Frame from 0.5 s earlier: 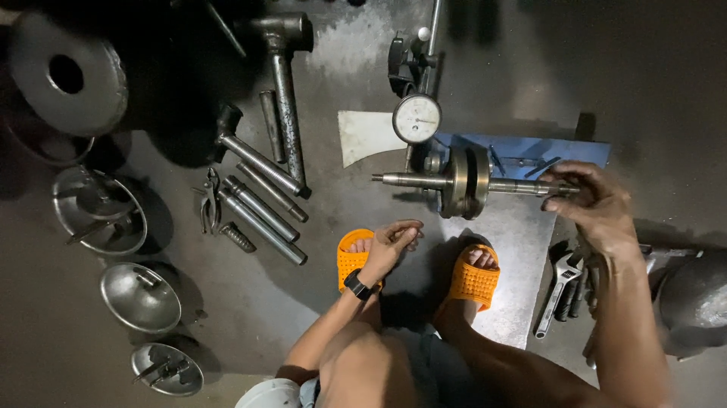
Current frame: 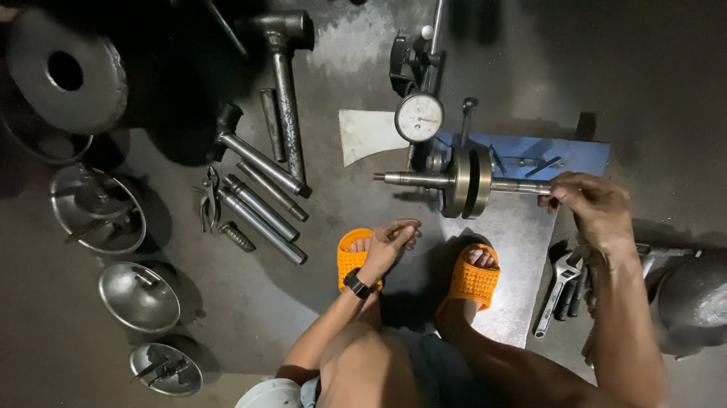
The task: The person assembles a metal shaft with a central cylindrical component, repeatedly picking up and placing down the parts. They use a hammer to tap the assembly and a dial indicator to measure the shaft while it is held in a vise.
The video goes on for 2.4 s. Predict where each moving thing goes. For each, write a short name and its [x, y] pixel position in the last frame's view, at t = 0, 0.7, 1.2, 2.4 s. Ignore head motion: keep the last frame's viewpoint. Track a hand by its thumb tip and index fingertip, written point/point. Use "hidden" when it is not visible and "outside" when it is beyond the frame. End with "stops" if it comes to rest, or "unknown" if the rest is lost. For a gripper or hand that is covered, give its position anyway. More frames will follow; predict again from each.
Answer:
metal crankshaft with central flywheels: [467, 181] [467, 182] [466, 181] [414, 264]
left hand: [412, 229]/[419, 225] [410, 228]/[417, 224] [409, 227]/[416, 224] [310, 337]/[313, 330]
right hand: [555, 193]/[554, 187] [568, 187]/[556, 182] [555, 198]/[555, 165] [459, 289]/[456, 301]

